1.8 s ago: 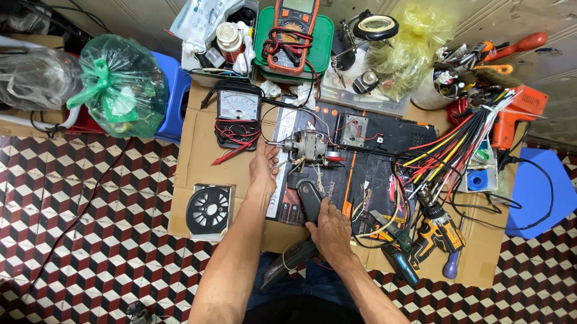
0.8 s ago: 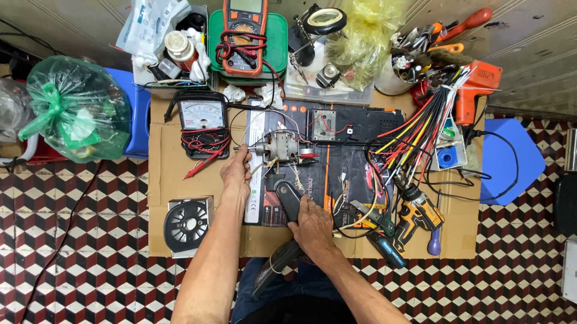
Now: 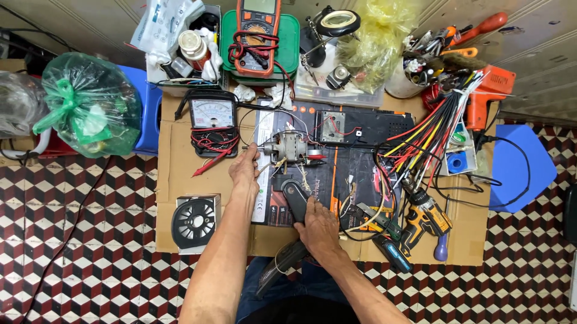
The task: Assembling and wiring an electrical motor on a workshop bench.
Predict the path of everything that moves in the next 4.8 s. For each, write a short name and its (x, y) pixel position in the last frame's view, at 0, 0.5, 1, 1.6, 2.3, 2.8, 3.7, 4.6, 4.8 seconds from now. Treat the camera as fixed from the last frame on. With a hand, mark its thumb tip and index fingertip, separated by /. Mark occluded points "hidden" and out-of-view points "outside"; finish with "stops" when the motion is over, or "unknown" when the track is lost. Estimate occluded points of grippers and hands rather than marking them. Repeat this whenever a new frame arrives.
black plastic fan housing with neck: (302, 229) (301, 230) (302, 231) (301, 231) (299, 230) (299, 229) (301, 230) (316, 239) (310, 235)
left hand: (255, 145)/(256, 150) (253, 144)/(255, 150) (251, 146)/(254, 150) (251, 143)/(253, 151) (253, 145)/(255, 149) (253, 140)/(256, 148) (242, 149)/(253, 155) (308, 210)/(317, 217) (317, 215)/(325, 218)
right hand: (296, 226)/(312, 197) (296, 226)/(312, 197) (297, 226)/(313, 197) (297, 225)/(314, 196) (297, 225)/(313, 195) (297, 223)/(313, 194) (298, 223)/(314, 194) (395, 254)/(405, 239) (471, 226)/(473, 218)

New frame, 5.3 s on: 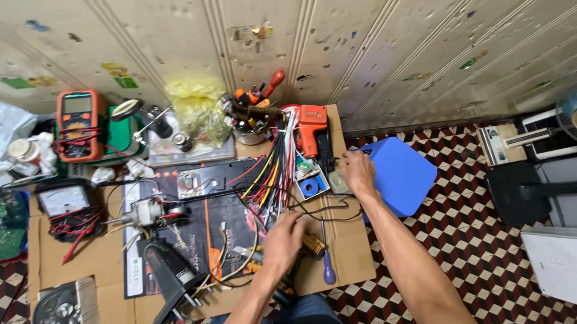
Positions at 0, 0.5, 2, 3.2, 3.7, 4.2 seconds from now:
black plastic fan housing with neck: (179, 290) (179, 290) (169, 313) (174, 302) (181, 301) (180, 299)
left hand: (301, 223)/(298, 213) (327, 198)/(329, 175) (185, 323)/(184, 309) (166, 268)/(135, 246) (162, 255)/(150, 218) (161, 254)/(146, 217)
right hand: (343, 158)/(345, 154) (344, 161)/(343, 160) (214, 310)/(209, 282) (168, 317)/(173, 287) (169, 315)/(167, 281) (172, 311)/(174, 279)

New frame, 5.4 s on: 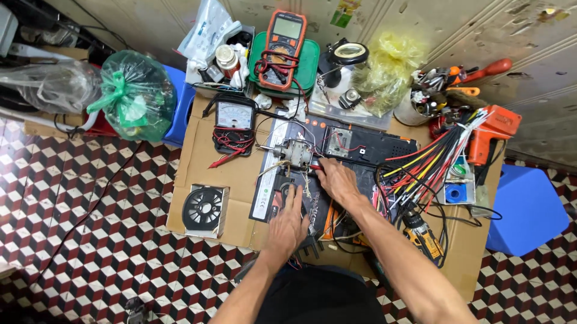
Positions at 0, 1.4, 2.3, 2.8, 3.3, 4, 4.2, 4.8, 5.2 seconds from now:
black cord with red and black alligator clips: (316, 167) (317, 171) (317, 178) (370, 170) stops
left hand: (308, 217)/(296, 186) (307, 229)/(287, 199) (307, 230)/(287, 199) (290, 207)/(280, 195) (296, 178)/(273, 170) (295, 180)/(279, 169) (293, 179)/(280, 169) (290, 173)/(286, 171) (290, 170)/(286, 170)
right hand: (319, 170)/(322, 160) (315, 177)/(325, 174) (317, 184)/(325, 181) (379, 185)/(400, 169) (323, 236)/(333, 218) (321, 221)/(315, 227) (320, 217)/(315, 228) (334, 214)/(326, 217) (338, 211)/(330, 213)

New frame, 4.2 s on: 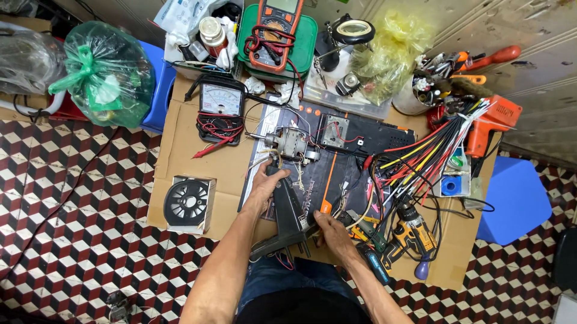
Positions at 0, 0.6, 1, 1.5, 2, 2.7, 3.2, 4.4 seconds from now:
right hand: (317, 213)/(312, 223) (334, 212)/(324, 214) (338, 210)/(329, 210) (338, 211)/(330, 208) (337, 213)/(329, 211) (420, 258)/(410, 259) (483, 213)/(477, 211) (390, 241)/(392, 243)

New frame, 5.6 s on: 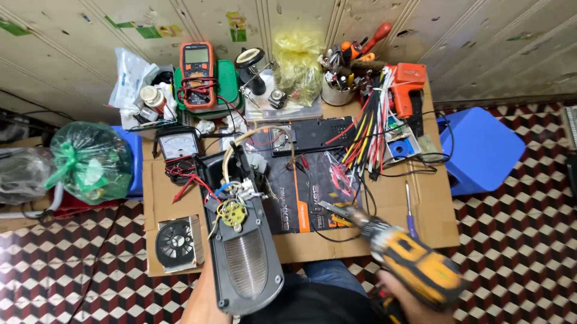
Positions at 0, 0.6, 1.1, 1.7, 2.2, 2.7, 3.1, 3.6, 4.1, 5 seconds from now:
black plastic fan housing with neck: (238, 234) (220, 250) (222, 248) (230, 239) (323, 203) (316, 207) (317, 207) (317, 208) (316, 207) (311, 211)
silver electric motor: (254, 167) (246, 177) (250, 176) (250, 169) (246, 192) (242, 192) (241, 191) (242, 191) (242, 191) (243, 186)
yellow and black cordless drill: (410, 261) (298, 182) (290, 178) (279, 173) (325, 171) (321, 177) (326, 176) (323, 178) (327, 177) (335, 178)
left hand: (225, 240)/(243, 240) (199, 289)/(218, 285) (195, 254)/(217, 251) (221, 191)/(249, 190) (250, 199)/(265, 194) (244, 199)/(263, 196) (244, 200)/(263, 195) (245, 198)/(264, 195) stops
right hand: (387, 287)/(389, 271) (290, 201)/(289, 186) (283, 195)/(283, 187) (275, 191)/(273, 178) (328, 192)/(329, 190) (319, 197)/(319, 188) (324, 197)/(324, 196) (319, 196)/(321, 197) (324, 198)/(328, 199) (333, 205)/(332, 198)

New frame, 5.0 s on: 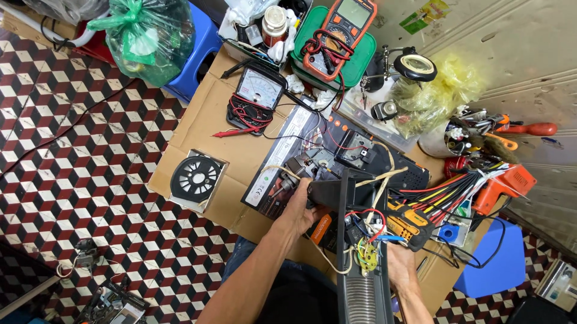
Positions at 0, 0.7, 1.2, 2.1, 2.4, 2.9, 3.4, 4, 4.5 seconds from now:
silver electric motor: (309, 166) (308, 166) (310, 167) (307, 165) (308, 165) (312, 164) (312, 170) (311, 178) (311, 176)
yellow and black cordless drill: (405, 224) (402, 229) (404, 230) (405, 233) (407, 235) (414, 247) (403, 245) stops
left hand: (310, 177)/(322, 186) (311, 179)/(321, 187) (311, 180)/(320, 187) (309, 177)/(320, 186) (310, 178)/(321, 184) (311, 178)/(325, 184) (324, 190)/(318, 193) (329, 201)/(312, 198) (330, 201)/(311, 198)
right hand: (377, 240)/(376, 231) (374, 240)/(373, 233) (373, 239)/(376, 228) (375, 237)/(375, 226) (378, 240)/(373, 234) (388, 252)/(384, 244) (395, 252)/(390, 252) (343, 190)/(347, 186) (343, 193)/(342, 195)

